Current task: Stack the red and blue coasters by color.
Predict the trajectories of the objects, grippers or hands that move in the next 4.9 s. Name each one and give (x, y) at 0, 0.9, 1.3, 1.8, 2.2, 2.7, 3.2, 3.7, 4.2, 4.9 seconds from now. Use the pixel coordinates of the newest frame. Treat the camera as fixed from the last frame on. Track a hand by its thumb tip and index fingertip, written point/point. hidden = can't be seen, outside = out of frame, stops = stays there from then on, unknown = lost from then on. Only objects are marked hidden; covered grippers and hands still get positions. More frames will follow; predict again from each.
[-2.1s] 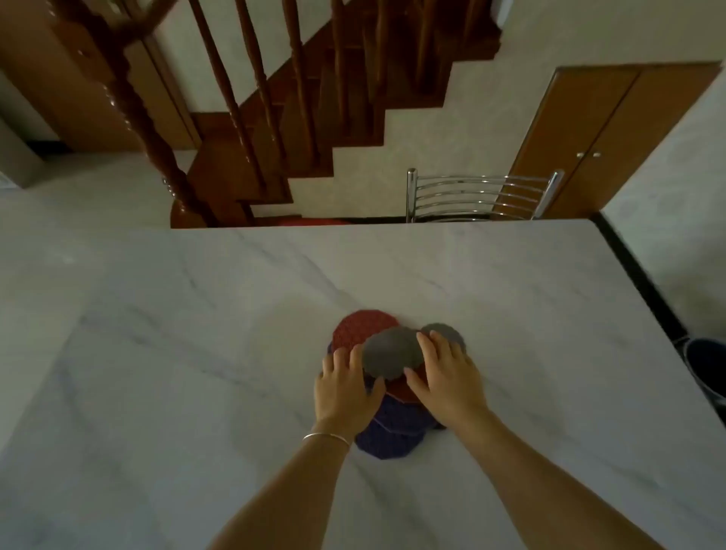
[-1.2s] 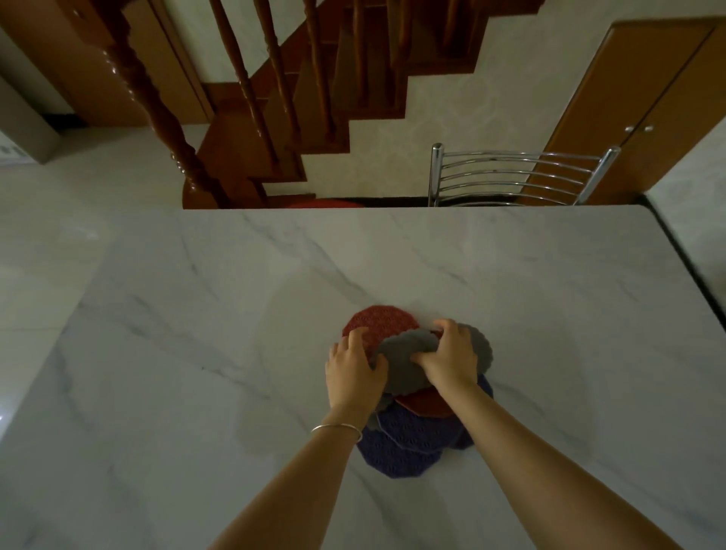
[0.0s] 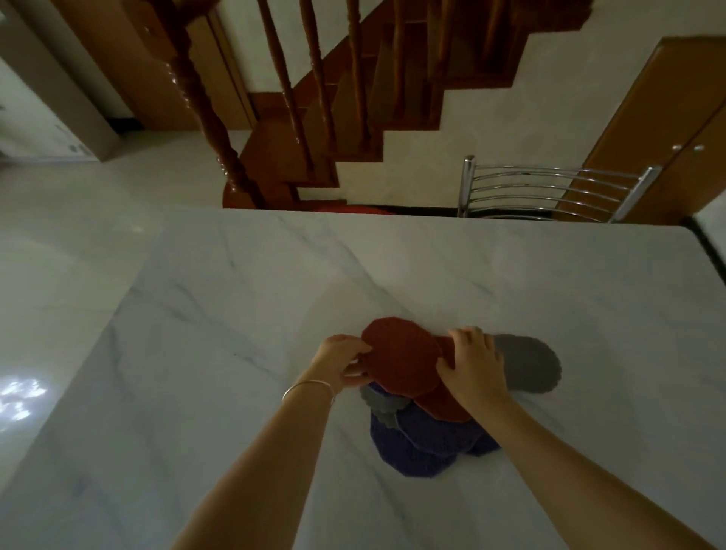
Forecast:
red polygonal coaster: (399, 355) (285, 414) (267, 434) (299, 440) (303, 435) (304, 437) (307, 436) stops
red polygonal coaster: (445, 391) (445, 391) (445, 391) (433, 383) (440, 371) (302, 359) (289, 389) (296, 393) (295, 395) (300, 429)
blue polygonal coaster: (381, 388) (381, 348) (286, 395) (295, 397) (299, 393) (297, 391) (263, 396) (297, 428) (299, 430) hidden
blue polygonal coaster: (438, 431) (438, 431) (438, 431) (438, 431) (438, 431) (438, 431) (438, 431) (430, 406) (355, 333) (300, 383)
left hand: (372, 353)/(368, 348) (251, 422)/(258, 425) (256, 412)/(272, 409) (268, 414)/(272, 404) (272, 408)/(274, 401) (271, 402)/(276, 397) (281, 407)/(282, 399) (280, 407)/(279, 402) (283, 408)/(281, 403) (286, 399)/(282, 396)
right hand: (439, 356)/(450, 334) (364, 362)/(368, 337) (278, 418)/(272, 395) (391, 408)/(402, 371) (446, 415)/(447, 394) (331, 374)/(321, 351) (306, 432)/(290, 401) (418, 447)/(427, 408) (379, 353)/(380, 333) (372, 412)/(374, 371)

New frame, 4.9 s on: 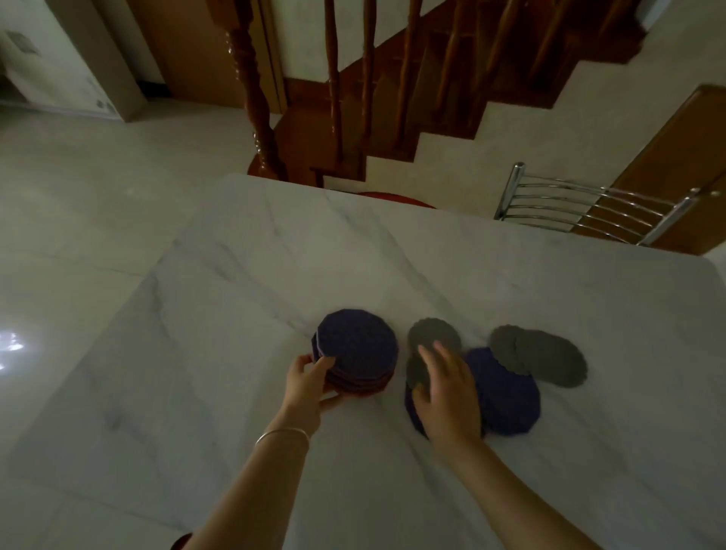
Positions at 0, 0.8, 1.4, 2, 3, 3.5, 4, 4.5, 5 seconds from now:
red polygonal coaster: (358, 391) (363, 393) (362, 392) (362, 392) (357, 388) (355, 390) (359, 382) (360, 355) (362, 327)
blue polygonal coaster: (505, 391) (474, 312) (361, 340) (364, 342) hidden hidden hidden hidden hidden
blue polygonal coaster: (417, 413) (417, 413) (417, 413) (452, 406) (342, 318) (348, 328) (364, 320) (386, 351) (371, 365)
gray scalloped coaster: (430, 386) (430, 386) (430, 386) (430, 386) (397, 306) (371, 302) (381, 299) (410, 312) (410, 312)
left hand: (334, 361)/(329, 358) (335, 362)/(334, 361) (327, 352)/(340, 360) (340, 362)/(334, 363) (306, 340)/(330, 354) (337, 347)/(329, 351) (351, 340)/(331, 333) (356, 366)/(350, 344) (333, 374)/(329, 344)
right hand: (416, 383)/(422, 345) (486, 332)/(485, 319) (362, 376)/(348, 355) (442, 461)/(452, 418) (372, 356)/(361, 338) (377, 369)/(361, 351) (386, 363)/(373, 329) (421, 348)/(424, 303) (403, 362)/(395, 325)

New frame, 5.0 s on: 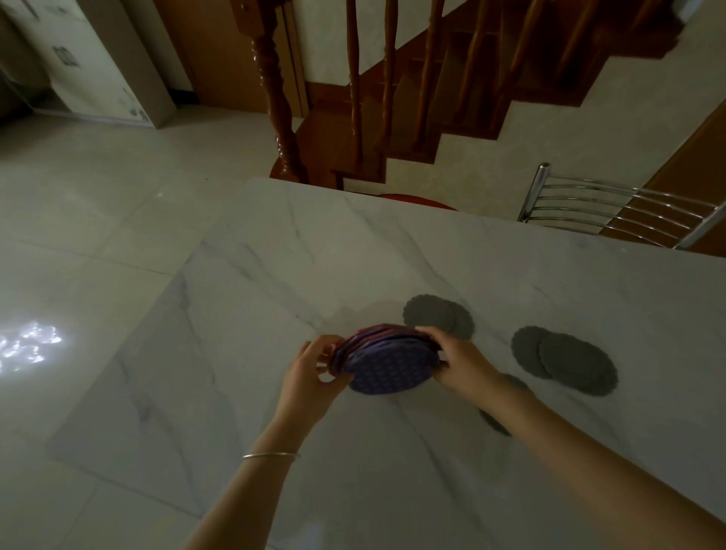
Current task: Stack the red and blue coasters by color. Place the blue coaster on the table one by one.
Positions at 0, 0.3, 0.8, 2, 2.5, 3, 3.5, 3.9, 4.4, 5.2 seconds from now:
blue polygonal coaster: hidden hidden hidden hidden hidden outside outside (701, 453) outside (594, 534)
blue polygonal coaster: hidden hidden hidden hidden hidden outside (723, 470) (681, 448) (707, 458) (618, 483)
blue polygonal coaster: (390, 366) (374, 368) (376, 369) (667, 501) outside outside outside outside stops
left hand: (351, 374)/(348, 344) (347, 385)/(346, 353) (349, 370)/(342, 348) (633, 466)/(612, 452) outside outside (711, 463)/(699, 453) (666, 442)/(656, 432) (686, 448)/(681, 439) (595, 469)/(590, 456)
right hand: (421, 365)/(413, 327) (409, 356)/(408, 321) (405, 354)/(406, 326) outside/(723, 487) outside outside outside outside outside outside/(634, 500)

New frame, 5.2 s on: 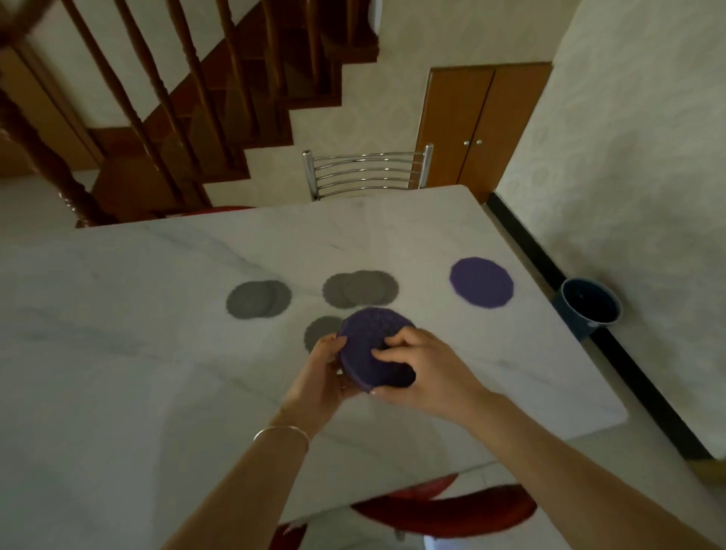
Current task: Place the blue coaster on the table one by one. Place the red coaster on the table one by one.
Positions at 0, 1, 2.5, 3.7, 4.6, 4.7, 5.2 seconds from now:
blue polygonal coaster: (369, 386) (294, 433) hidden hidden hidden hidden hidden
blue polygonal coaster: (377, 346) (383, 352) (406, 394) stops
blue polygonal coaster: hidden hidden (138, 425) (7, 437) (147, 428) (150, 429) (131, 442)
left hand: (349, 341)/(360, 339) (251, 439)/(259, 427) (60, 455)/(106, 429) outside outside outside outside
right hand: (372, 391)/(371, 347) (416, 389)/(411, 382) (64, 510)/(92, 442) outside (108, 524)/(97, 491) (112, 531)/(101, 494) (82, 486)/(88, 449)

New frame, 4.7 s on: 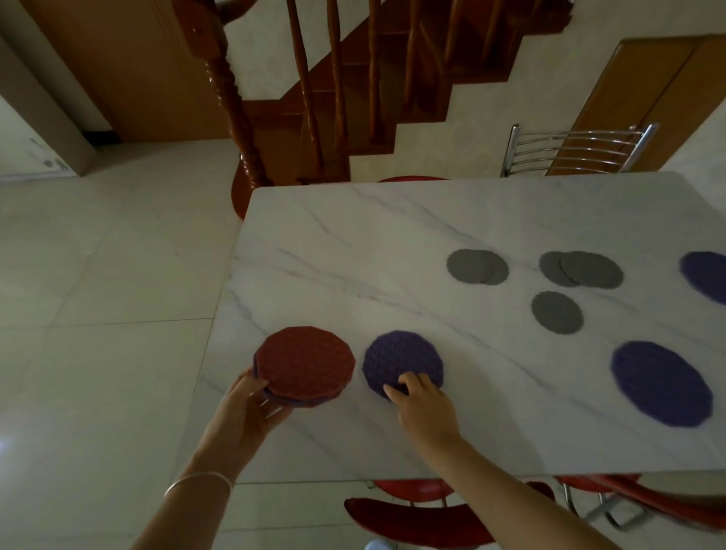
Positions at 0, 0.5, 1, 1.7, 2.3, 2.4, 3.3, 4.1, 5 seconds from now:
red polygonal coaster: (305, 363) (312, 363) (233, 313) (101, 247) (252, 222) (272, 222) (288, 289) (292, 295) (284, 289)
blue polygonal coaster: (297, 401) (306, 401) (215, 346) (75, 261) (183, 200) (197, 186) (263, 206) (270, 217) (268, 219)
left hand: (270, 377)/(279, 363) (280, 380)/(288, 363) (197, 327)/(214, 315) (60, 259)/(94, 249) (164, 195)/(173, 187) (177, 180)/(194, 175) (257, 193)/(269, 195) (263, 203)/(279, 208) (260, 205)/(277, 212)
right hand: (408, 441)/(394, 409) (397, 398)/(393, 369) (208, 350)/(224, 308) (61, 272)/(74, 244) (240, 229)/(244, 208) (259, 233)/(260, 209) (251, 288)/(271, 274) (256, 289)/(278, 281) (252, 279)/(268, 278)

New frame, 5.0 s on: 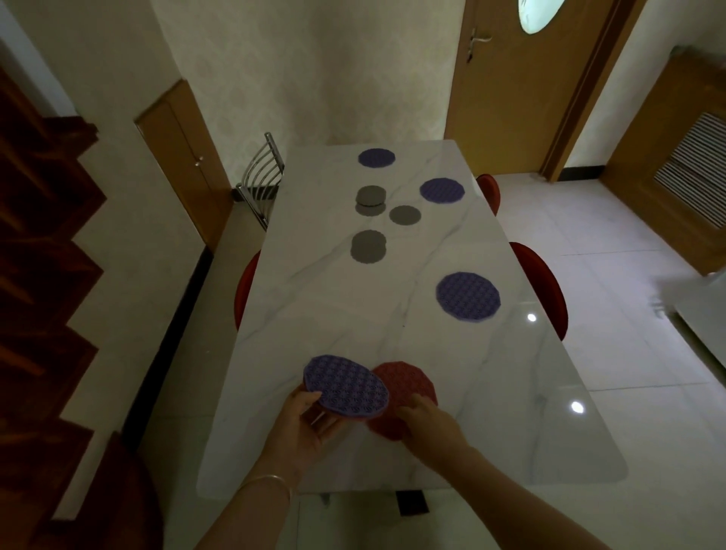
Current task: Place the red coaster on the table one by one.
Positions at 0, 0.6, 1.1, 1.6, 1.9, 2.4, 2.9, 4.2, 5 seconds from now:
red polygonal coaster: hidden hidden (203, 313) (234, 247) (251, 213) (284, 223) (274, 229) (304, 178) (307, 186)
blue polygonal coaster: (346, 386) (280, 328) (217, 301) (308, 260) (300, 273) (296, 299) (290, 303) stops
left hand: (324, 395)/(328, 381) (256, 332)/(271, 325) (187, 305)/(204, 302) (218, 245)/(225, 244) (234, 207)/(247, 209) (277, 210)/(289, 215) (268, 216)/(280, 222) (298, 170)/(306, 173) (297, 175)/(317, 177)
right hand: (405, 425)/(396, 412) (264, 355)/(276, 326) (214, 314)/(215, 306) (305, 268)/(303, 263) (276, 294)/(276, 279) (266, 303)/(277, 299) (257, 307)/(271, 299) (293, 201)/(306, 189) (300, 197)/(317, 200)

